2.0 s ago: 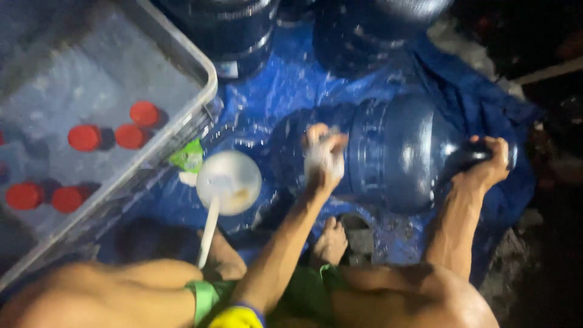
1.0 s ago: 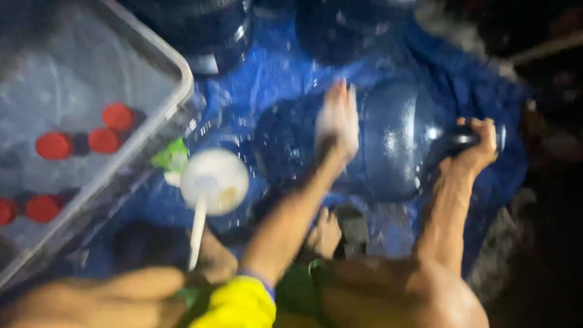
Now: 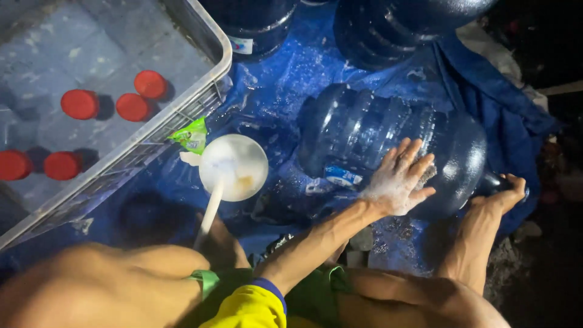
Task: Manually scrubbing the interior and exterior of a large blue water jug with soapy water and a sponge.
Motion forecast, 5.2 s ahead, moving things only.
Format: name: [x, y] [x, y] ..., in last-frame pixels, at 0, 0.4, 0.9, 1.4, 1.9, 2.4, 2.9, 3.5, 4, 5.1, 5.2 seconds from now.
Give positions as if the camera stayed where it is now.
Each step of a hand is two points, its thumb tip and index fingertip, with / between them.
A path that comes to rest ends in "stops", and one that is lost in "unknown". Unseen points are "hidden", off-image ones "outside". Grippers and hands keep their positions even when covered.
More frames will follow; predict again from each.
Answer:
large blue water jug: [401, 150] [400, 157] [385, 163] [403, 162] [403, 162] [404, 156] [402, 160] [401, 153] [394, 153] [398, 160] [400, 157]
small gray scouring sponge: [426, 171] [315, 122] [323, 128] hidden hidden hidden hidden hidden hidden hidden hidden
left hand: [431, 192]/[429, 151] [325, 129]/[320, 115] [323, 136]/[326, 119] [343, 156]/[347, 134] [358, 132]/[355, 113] [352, 110]/[351, 96] [396, 135]/[375, 108] [391, 132]/[377, 104] [370, 97]/[364, 82] [345, 125]/[341, 109] [344, 127]/[344, 109]
right hand: [510, 173]/[505, 181] [493, 190]/[487, 195] [445, 174]/[446, 183] [383, 128]/[388, 121] [385, 133]/[385, 123] [387, 131]/[386, 122] [389, 130]/[389, 121] [391, 124]/[390, 113] [391, 119]/[391, 109] [384, 141]/[384, 130] [388, 137]/[387, 126]

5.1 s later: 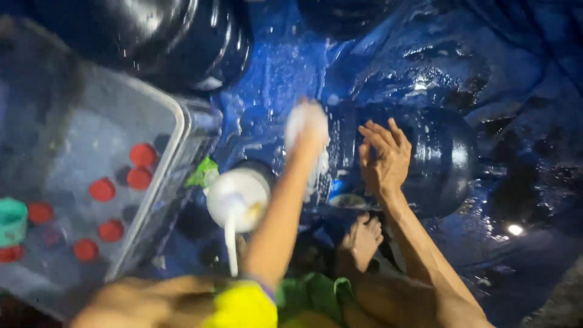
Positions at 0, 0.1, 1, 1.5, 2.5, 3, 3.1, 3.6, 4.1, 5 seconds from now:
large blue water jug: [387, 159] [389, 155] [396, 156] [390, 158] [367, 158] [361, 162] [363, 165] [360, 165] [363, 164] [355, 169]
small gray scouring sponge: hidden hidden hidden hidden hidden hidden hidden [327, 170] [327, 193] [318, 190]
left hand: [317, 137]/[310, 120] [317, 140]/[312, 119] [359, 144]/[355, 120] [364, 169]/[359, 145] [307, 153]/[293, 132] [337, 151]/[317, 125] [296, 137]/[281, 118] [334, 194]/[324, 174] [328, 210]/[331, 189] [323, 208]/[332, 188]
right hand: [367, 141]/[361, 129] [368, 136]/[362, 125] [401, 148]/[407, 117] [400, 115]/[405, 90] [507, 173]/[504, 165] [511, 180]/[513, 168] [512, 181]/[513, 170] [512, 173]/[517, 160] [514, 168]/[521, 155] [500, 167]/[508, 156]

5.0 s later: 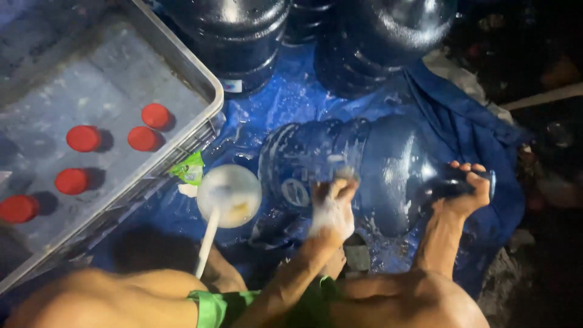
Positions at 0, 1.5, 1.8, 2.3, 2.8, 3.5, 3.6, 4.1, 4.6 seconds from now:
large blue water jug: [363, 173] [361, 181] [362, 183] [362, 183] [365, 182] [373, 180] [375, 179] [380, 165] [378, 156]
small gray scouring sponge: [344, 175] [345, 176] [351, 187] [347, 184] [366, 189] [362, 151] [368, 138] [369, 120] [367, 174]
left hand: [343, 191]/[357, 175] [353, 193]/[354, 175] [359, 203]/[361, 183] [350, 204]/[348, 191] [369, 208]/[361, 184] [353, 167]/[364, 152] [356, 153]/[368, 138] [358, 141]/[372, 123] [380, 179]/[372, 165]
right hand: [469, 178]/[473, 173] [471, 189]/[474, 182] [473, 192]/[476, 185] [473, 197]/[476, 186] [472, 185]/[480, 182] [468, 196]/[481, 188] [471, 192]/[484, 183] [470, 170]/[478, 164] [450, 152]/[460, 142]

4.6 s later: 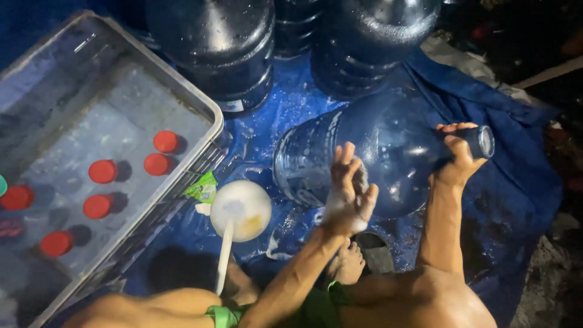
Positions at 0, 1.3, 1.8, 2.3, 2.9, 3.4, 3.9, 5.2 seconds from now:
large blue water jug: [375, 157] [372, 163] [378, 166] [369, 160] [365, 162] [363, 162] [361, 170] [356, 164]
left hand: [371, 182]/[364, 169] [376, 104]/[379, 96] [376, 137]/[375, 116] [390, 173]/[391, 146] [356, 126]/[356, 109] [350, 173]/[342, 144] [367, 162]/[365, 148] [345, 123]/[342, 103]
right hand: [448, 145]/[457, 133] [448, 162]/[463, 147] [446, 150]/[456, 138] [428, 147]/[442, 134] [439, 156]/[454, 141] [449, 152]/[454, 142] [450, 164]/[457, 146] [443, 153]/[451, 140]

